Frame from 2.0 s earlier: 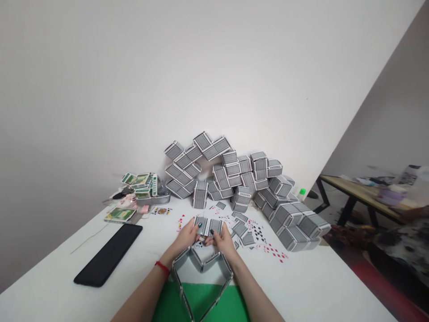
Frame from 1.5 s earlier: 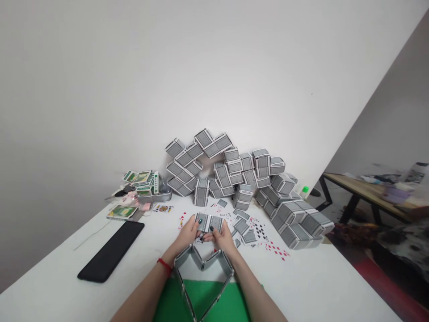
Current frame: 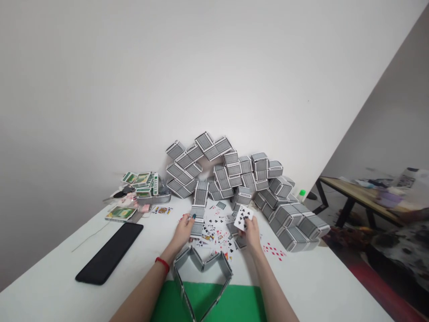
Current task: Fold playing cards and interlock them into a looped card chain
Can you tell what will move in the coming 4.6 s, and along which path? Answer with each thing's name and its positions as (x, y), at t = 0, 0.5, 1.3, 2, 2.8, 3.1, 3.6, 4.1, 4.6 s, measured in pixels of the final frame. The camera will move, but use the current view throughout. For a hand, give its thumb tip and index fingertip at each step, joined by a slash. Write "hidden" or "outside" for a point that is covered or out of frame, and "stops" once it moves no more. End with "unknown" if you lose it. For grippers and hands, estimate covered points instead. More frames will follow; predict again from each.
playing card: (243, 217) (210, 236) (208, 239) (210, 239) (207, 234) (209, 235) hidden hidden hidden
playing card: (233, 228) (233, 228) (233, 228) (233, 228) (233, 228) (233, 228) (237, 227) (224, 227) (219, 228)
right hand: (245, 218)/(243, 219) (213, 235)/(215, 229) (211, 234)/(210, 230) (211, 236)/(209, 233) (208, 233)/(211, 246) (208, 232)/(210, 245) (235, 227)/(245, 220) (228, 227)/(233, 218) (222, 227)/(223, 223)

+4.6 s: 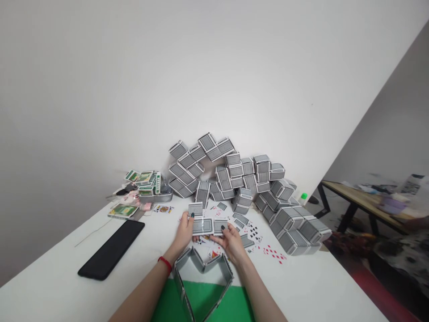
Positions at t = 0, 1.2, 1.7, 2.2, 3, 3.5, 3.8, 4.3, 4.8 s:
interlocked playing card chain: (199, 221) (203, 224) (204, 225) (198, 214) (192, 208) (193, 208) (194, 210) (198, 211) (200, 212)
playing card: hidden hidden hidden (221, 233) (214, 231) (211, 229) (215, 224) (208, 232) (209, 235)
left hand: (194, 218)/(195, 219) (196, 219)/(196, 219) (200, 221)/(198, 217) (194, 216)/(191, 211) (191, 217)/(191, 213) (191, 216)/(192, 213) (193, 217)/(194, 214) (197, 219)/(198, 214) (198, 221)/(199, 214)
right hand: (223, 228)/(223, 224) (218, 230)/(219, 227) (215, 226)/(213, 227) (218, 238)/(224, 220) (219, 235)/(216, 233) (220, 231)/(217, 233) (223, 224)/(220, 230) (213, 230)/(212, 237) (213, 232)/(216, 243)

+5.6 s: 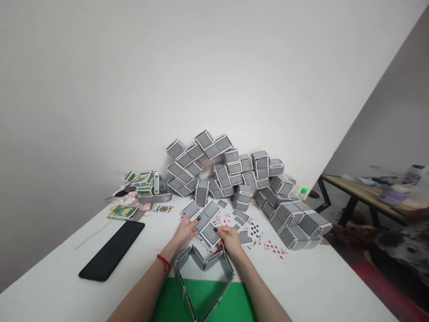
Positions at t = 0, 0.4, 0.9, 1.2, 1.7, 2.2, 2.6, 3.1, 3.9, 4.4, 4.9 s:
interlocked playing card chain: (203, 215) (203, 214) (195, 219) (191, 223) (196, 218) (206, 220) (204, 220) (213, 217) (216, 219) (214, 216) (204, 213)
playing card: (210, 235) (211, 234) (204, 237) (198, 239) (203, 234) (210, 236) (206, 236) hidden hidden hidden hidden
left hand: (201, 221)/(202, 216) (201, 220)/(201, 216) (181, 207)/(184, 202) (176, 208)/(180, 211) (180, 204)/(186, 207) (193, 205)/(197, 208) (193, 204)/(197, 208) (202, 213)/(200, 204) (214, 226)/(213, 221) (212, 221)/(210, 216) (201, 216)/(201, 207)
right hand: (215, 229)/(216, 238) (215, 226)/(214, 236) (208, 230)/(207, 237) (202, 239)/(203, 244) (208, 234)/(208, 237) (210, 233)/(210, 236) (207, 237)/(206, 241) (224, 223)/(222, 224) (225, 223)/(223, 217) (231, 218)/(226, 217) (220, 250)/(224, 239)

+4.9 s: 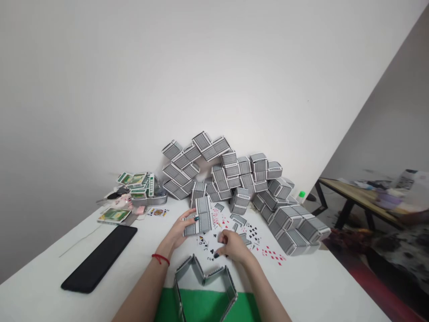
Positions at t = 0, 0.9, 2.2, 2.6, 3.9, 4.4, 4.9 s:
interlocked playing card chain: (200, 217) (204, 228) (209, 236) (205, 236) (201, 245) stops
playing card: (213, 250) (228, 227) (228, 231) (225, 233) (217, 233) stops
left hand: (197, 220)/(197, 211) (201, 225)/(203, 220) (205, 231)/(207, 226) (202, 225)/(206, 228) (203, 232)/(207, 233) (203, 232)/(205, 234) (206, 231)/(202, 238)
right hand: (216, 257)/(221, 245) (230, 223)/(231, 215) (228, 226)/(227, 226) (224, 227)/(225, 229) (223, 231)/(227, 234) (221, 231)/(222, 234) (221, 227)/(219, 230)

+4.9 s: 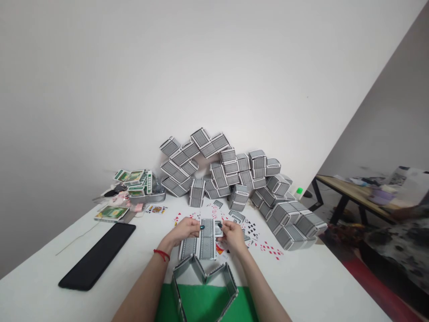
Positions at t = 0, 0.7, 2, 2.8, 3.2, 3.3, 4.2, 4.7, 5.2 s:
interlocked playing card chain: (202, 241) (205, 241) (207, 214) (198, 213) (204, 208) (209, 209) (212, 210) (213, 211) (216, 213)
playing card: hidden hidden (203, 236) (205, 234) (200, 233) (202, 232) (210, 228) stops
left hand: (206, 228)/(201, 234) (209, 229)/(202, 234) (196, 217)/(196, 213) (186, 212)/(187, 209) (194, 212)/(196, 210) (198, 214)/(200, 213) (202, 217)/(202, 214) (203, 218)/(202, 217) (207, 222)/(206, 222)
right hand: (220, 224)/(218, 226) (217, 226)/(215, 234) (211, 243)/(217, 227) (216, 232)/(211, 232) (206, 235)/(204, 240) (207, 234)/(206, 242) (216, 227)/(215, 237) (216, 226)/(214, 237) (217, 225)/(213, 232)

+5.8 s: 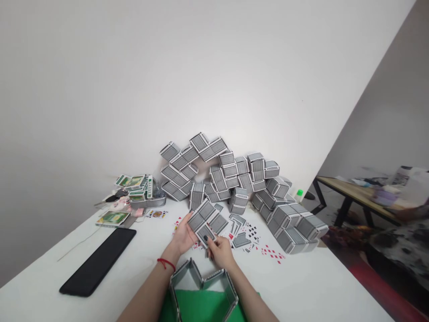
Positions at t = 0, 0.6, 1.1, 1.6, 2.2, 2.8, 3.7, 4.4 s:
interlocked playing card chain: (208, 219) (214, 223) (216, 223) (221, 220) (222, 222) (214, 229) (225, 230) (204, 215)
left hand: (193, 213)/(204, 215) (200, 216)/(210, 221) (206, 221)/(210, 224) (211, 223)/(213, 223) (211, 225)/(213, 228) (207, 225)/(209, 224) (202, 225)/(213, 218) (194, 218)/(193, 216)
right hand: (208, 236)/(206, 251) (207, 235)/(206, 235) (209, 232)/(206, 243) (210, 230)/(207, 235) (212, 230)/(211, 242) (228, 224)/(222, 226) (232, 224)/(229, 225) (217, 237)/(222, 223)

